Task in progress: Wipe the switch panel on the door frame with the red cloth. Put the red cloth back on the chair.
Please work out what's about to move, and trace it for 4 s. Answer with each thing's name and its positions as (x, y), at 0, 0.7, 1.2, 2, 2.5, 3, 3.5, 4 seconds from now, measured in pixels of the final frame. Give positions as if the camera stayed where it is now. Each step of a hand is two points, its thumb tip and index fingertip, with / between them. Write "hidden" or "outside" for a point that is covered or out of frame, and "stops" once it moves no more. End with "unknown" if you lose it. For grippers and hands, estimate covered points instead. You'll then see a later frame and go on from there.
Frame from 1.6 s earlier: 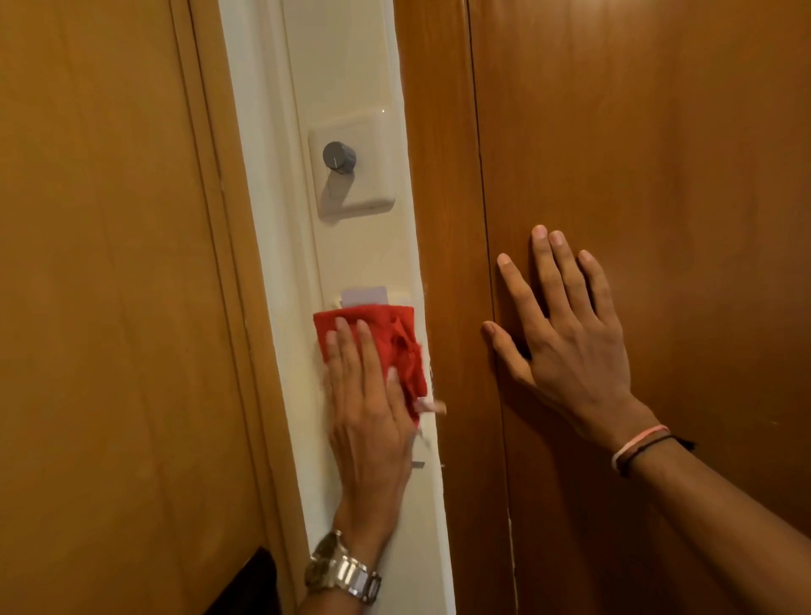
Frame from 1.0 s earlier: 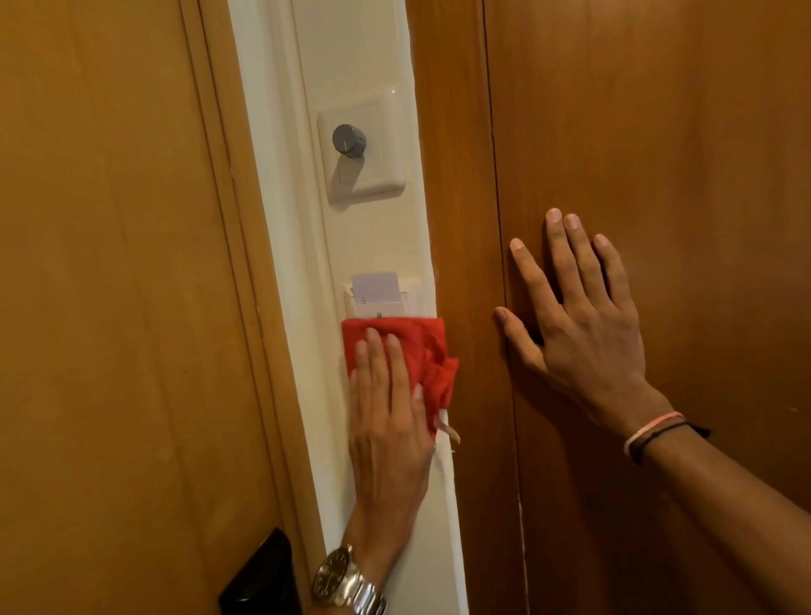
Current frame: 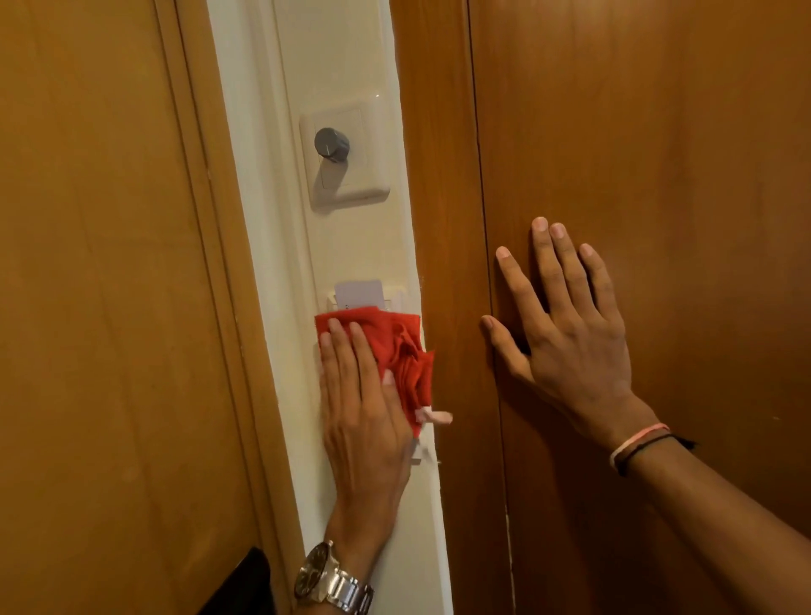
red cloth: (374, 364) (390, 384) (401, 380) (411, 399) (603, 450) outside outside outside
left hand: (386, 376)/(342, 339) (412, 399)/(373, 352) (423, 395)/(382, 346) (395, 375)/(341, 326) (579, 413)/(561, 381) outside outside outside
right hand: (492, 310)/(516, 240) (492, 310)/(516, 240) (492, 309)/(517, 239) (507, 345)/(524, 274) (629, 475)/(644, 335) outside outside outside

